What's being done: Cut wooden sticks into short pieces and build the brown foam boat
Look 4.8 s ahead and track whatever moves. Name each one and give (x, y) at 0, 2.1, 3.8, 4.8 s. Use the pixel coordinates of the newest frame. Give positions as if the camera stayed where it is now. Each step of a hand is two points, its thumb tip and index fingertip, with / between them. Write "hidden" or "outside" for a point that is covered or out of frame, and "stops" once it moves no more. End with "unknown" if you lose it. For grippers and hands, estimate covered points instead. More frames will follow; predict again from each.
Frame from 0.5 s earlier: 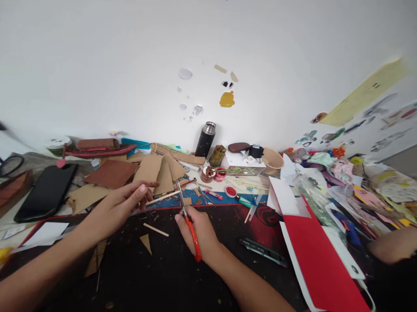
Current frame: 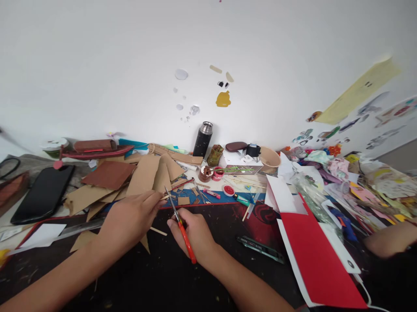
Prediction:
right hand: (167, 223)/(171, 226) (170, 227)/(177, 235) (170, 226)/(175, 231) (163, 229)/(170, 231)

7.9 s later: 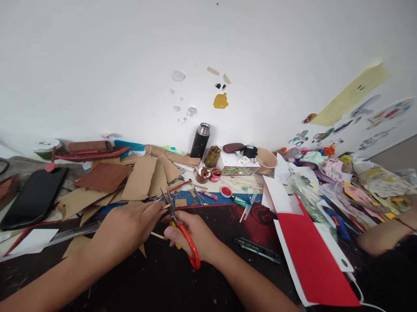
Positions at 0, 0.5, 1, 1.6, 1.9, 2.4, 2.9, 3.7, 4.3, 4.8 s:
red and yellow handled scissors: (177, 224) (177, 222) (176, 222) (177, 222) (177, 223) (175, 226) (173, 230) (176, 228) (177, 217) (174, 207)
thin wooden stick: (164, 208) (164, 206) (163, 205) (164, 205) (164, 205) (164, 206) (163, 208) (164, 208) (158, 201) (162, 185)
left hand: (161, 212)/(160, 214) (162, 208)/(158, 212) (161, 208)/(158, 211) (164, 209)/(159, 212) (161, 210)/(159, 213) (153, 212)/(158, 215) (161, 208)/(159, 216) (165, 209)/(157, 218) (166, 198)/(163, 188) unknown
right hand: (159, 232)/(161, 225) (159, 234)/(160, 225) (158, 235)/(159, 224) (159, 234)/(160, 224) (159, 232)/(161, 227) (156, 227)/(171, 234) (164, 231)/(163, 235) (157, 230)/(160, 229) (160, 218)/(165, 221) (169, 201)/(155, 206)

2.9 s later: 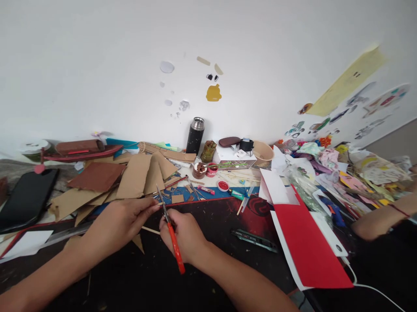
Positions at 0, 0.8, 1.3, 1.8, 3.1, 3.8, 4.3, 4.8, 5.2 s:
red and yellow handled scissors: (169, 225) (173, 224) (173, 213) (169, 203) (169, 210) (171, 212) (173, 212) (174, 211) (177, 209)
thin wooden stick: (158, 205) (159, 204) (153, 198) (155, 182) (152, 199) (153, 200) (154, 199) (154, 198) (167, 188)
left hand: (156, 205)/(155, 213) (160, 206)/(153, 215) (160, 195)/(158, 185) unknown
right hand: (161, 227)/(160, 231) (152, 226)/(157, 226) (155, 214)/(161, 218) (163, 197)/(150, 203) (164, 204)/(150, 213) (168, 204)/(151, 214) (164, 208)/(155, 217) (167, 206)/(157, 217) (174, 202)/(163, 213)

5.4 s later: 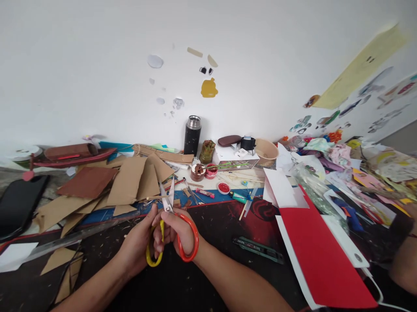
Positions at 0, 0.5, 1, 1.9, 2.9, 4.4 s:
red and yellow handled scissors: (169, 218) (166, 222) (170, 218) (165, 218) (128, 201) (130, 213)
thin wooden stick: (157, 197) (152, 204) (158, 196) (151, 192) (101, 177) (120, 188)
left hand: (161, 200)/(157, 233) (164, 209)/(161, 231) (158, 205)/(167, 216) (170, 240)/(170, 201) (153, 212)/(148, 195) (146, 211)/(151, 210)
right hand: (162, 213)/(154, 224) (160, 219)/(152, 230) (163, 212)/(153, 222) (142, 230)/(154, 204) (136, 243)/(138, 212) (150, 217)/(148, 224)

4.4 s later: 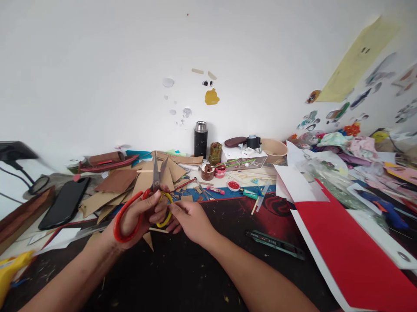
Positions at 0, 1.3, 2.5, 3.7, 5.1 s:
red and yellow handled scissors: (151, 196) (152, 199) (147, 193) (163, 198) (163, 198)
thin wooden stick: (145, 171) (144, 172) (131, 178) (143, 183) (147, 194)
left hand: (164, 190)/(168, 193) (169, 195)/(169, 194) (167, 189)/(162, 187) (178, 196)/(177, 190) (160, 191)/(160, 194)
right hand: (167, 201)/(165, 212) (171, 196)/(166, 209) (165, 206)/(166, 198) (161, 223)/(166, 200) (164, 218)/(157, 211)

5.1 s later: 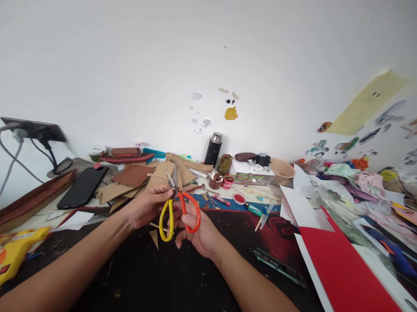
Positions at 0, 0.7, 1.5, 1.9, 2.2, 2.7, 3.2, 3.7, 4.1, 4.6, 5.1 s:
red and yellow handled scissors: (177, 199) (187, 211) (189, 212) (190, 212) (189, 213) (191, 210) (190, 213) stops
thin wooden stick: (163, 192) (175, 193) (181, 193) (181, 195) (181, 196) (181, 192) (180, 195) (180, 195) (181, 195) stops
left hand: (176, 191)/(173, 194) (190, 207)/(192, 206) (182, 199)/(178, 201) (183, 196)/(175, 208) (186, 195)/(178, 210) (175, 195)/(175, 195) (187, 196)/(179, 209) (174, 200)/(177, 200) (186, 198)/(183, 205) (188, 195)/(181, 206) (181, 196)/(179, 200)
right hand: (179, 218)/(170, 210) (181, 209)/(174, 211) unknown

